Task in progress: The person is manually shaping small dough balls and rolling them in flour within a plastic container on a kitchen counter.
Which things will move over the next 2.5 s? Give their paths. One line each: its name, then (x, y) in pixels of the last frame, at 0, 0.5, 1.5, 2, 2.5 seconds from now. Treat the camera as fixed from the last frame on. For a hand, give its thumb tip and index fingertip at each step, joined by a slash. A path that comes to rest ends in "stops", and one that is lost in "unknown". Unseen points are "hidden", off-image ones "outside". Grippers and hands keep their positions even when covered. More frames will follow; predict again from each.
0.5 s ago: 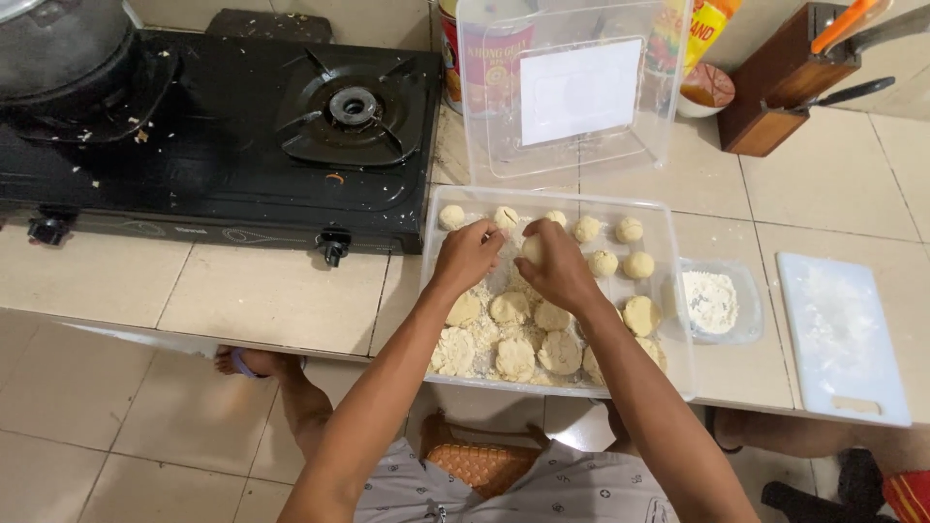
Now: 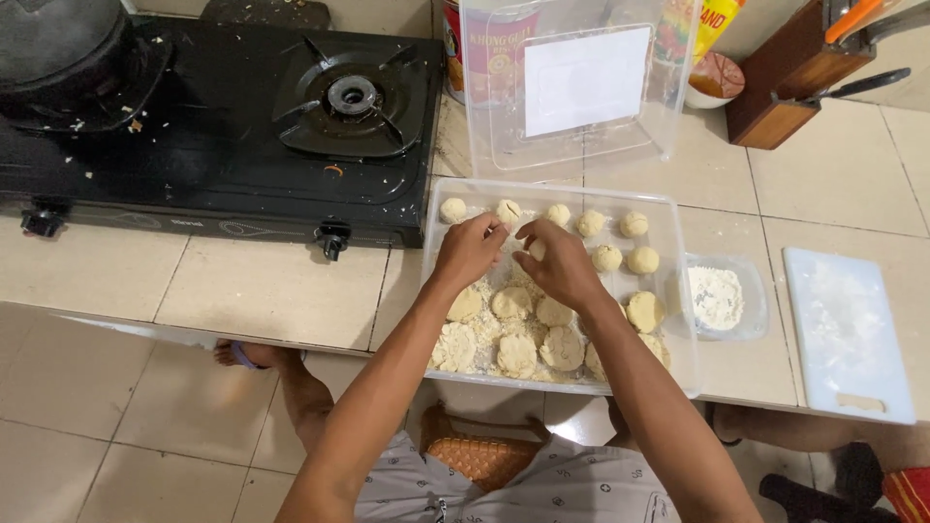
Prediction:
left hand: (507, 232)/(506, 241) (507, 232)/(506, 241) (506, 232)/(504, 239) (506, 229)/(505, 239) (529, 222)/(522, 251)
right hand: (517, 259)/(517, 237) (518, 261)/(524, 231) (512, 259)/(515, 237) (512, 254)/(517, 224) (510, 247)/(518, 212)

